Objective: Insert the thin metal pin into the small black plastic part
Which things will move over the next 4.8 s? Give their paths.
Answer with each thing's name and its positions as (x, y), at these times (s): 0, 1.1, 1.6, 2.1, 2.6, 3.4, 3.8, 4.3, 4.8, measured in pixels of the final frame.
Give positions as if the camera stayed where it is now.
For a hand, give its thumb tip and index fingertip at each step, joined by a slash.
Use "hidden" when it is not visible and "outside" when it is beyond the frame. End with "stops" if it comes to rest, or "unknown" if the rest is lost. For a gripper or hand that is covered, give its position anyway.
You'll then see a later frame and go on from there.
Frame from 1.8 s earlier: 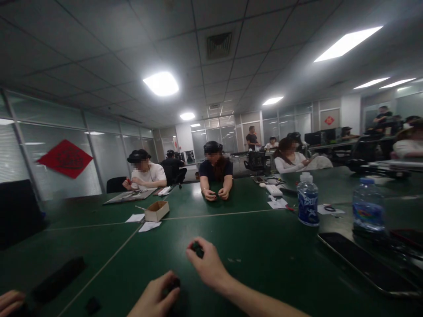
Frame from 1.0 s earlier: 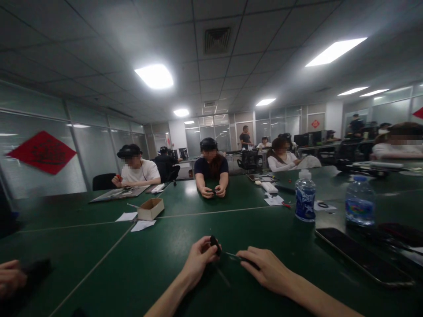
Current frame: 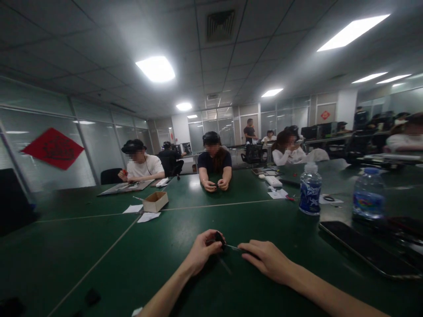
thin metal pin tool with black handle: (242, 250) (242, 250) (242, 251) (245, 240) (242, 251) stops
left hand: (224, 243)/(224, 238) (226, 245)/(225, 239) (225, 245)/(226, 241) (229, 251)/(230, 247) (224, 242)/(223, 236) (225, 245)/(224, 237) (225, 245)/(225, 237) (224, 243)/(224, 236) (226, 247)/(226, 238)
right hand: (245, 254)/(237, 250) (245, 256)/(237, 252) (246, 256)/(238, 253) (246, 243)/(238, 238) (244, 255)/(238, 254) stops

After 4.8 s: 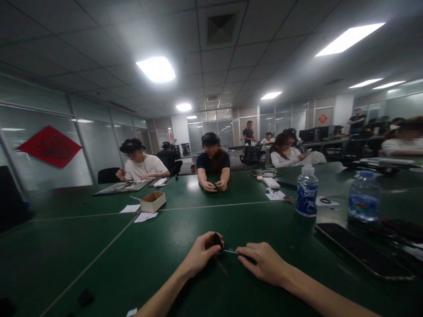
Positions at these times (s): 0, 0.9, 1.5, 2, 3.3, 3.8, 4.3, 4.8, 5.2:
right hand: (242, 257)/(235, 256) (242, 256)/(236, 256) (242, 250)/(235, 246) (241, 253)/(235, 252) stops

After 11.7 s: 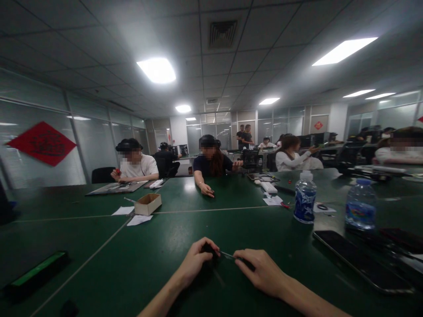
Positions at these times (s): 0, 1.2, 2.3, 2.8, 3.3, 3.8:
small black plastic part: (210, 251) (210, 250) (215, 249) (219, 256) (214, 248) (215, 250)
thin metal pin tool with black handle: (237, 258) (236, 258) (237, 260) (244, 241) (237, 259) (237, 261)
left hand: (212, 257)/(217, 248) (212, 256)/(216, 247) (219, 251)/(221, 250) (222, 256)/(224, 256) (218, 248)/(220, 248) (220, 252)/(221, 250)
right hand: (237, 261)/(232, 260) (237, 262)/(232, 260) (239, 266)/(233, 262) (243, 249)/(236, 246) (238, 262)/(232, 262) (238, 267)/(234, 262)

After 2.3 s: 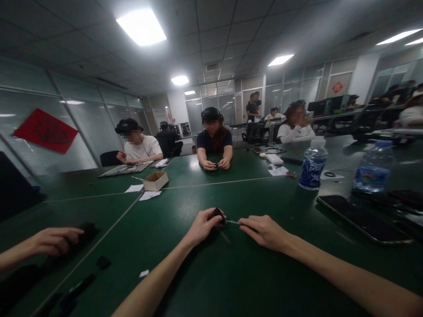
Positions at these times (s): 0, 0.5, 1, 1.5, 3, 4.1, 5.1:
thin metal pin tool with black handle: (241, 224) (247, 207) (241, 223) (240, 224) (240, 222) (244, 213) (242, 224)
right hand: (243, 227)/(237, 225) (246, 214)/(240, 212) (242, 225)/(237, 225) (242, 229)/(238, 225) (241, 227)/(239, 228) (243, 218)/(240, 219) (241, 227)/(239, 229)

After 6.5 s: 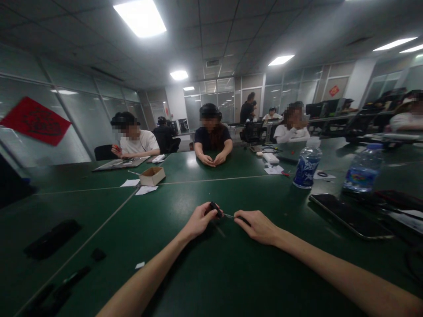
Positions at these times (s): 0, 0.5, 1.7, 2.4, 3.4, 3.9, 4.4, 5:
small black plastic part: (216, 210) (216, 209) (216, 210) (215, 210) (214, 210) (214, 211) (213, 208) (223, 216)
thin metal pin tool with black handle: (237, 217) (237, 216) (236, 218) (235, 217) (235, 217) (234, 217) (230, 218) (243, 196)
right hand: (236, 218)/(233, 219) (236, 219)/(234, 221) (237, 221)/(236, 223) (236, 222)/(232, 221) (234, 220)/(232, 222) (233, 220)/(234, 224) (229, 218)/(228, 223) (243, 199)/(238, 206)

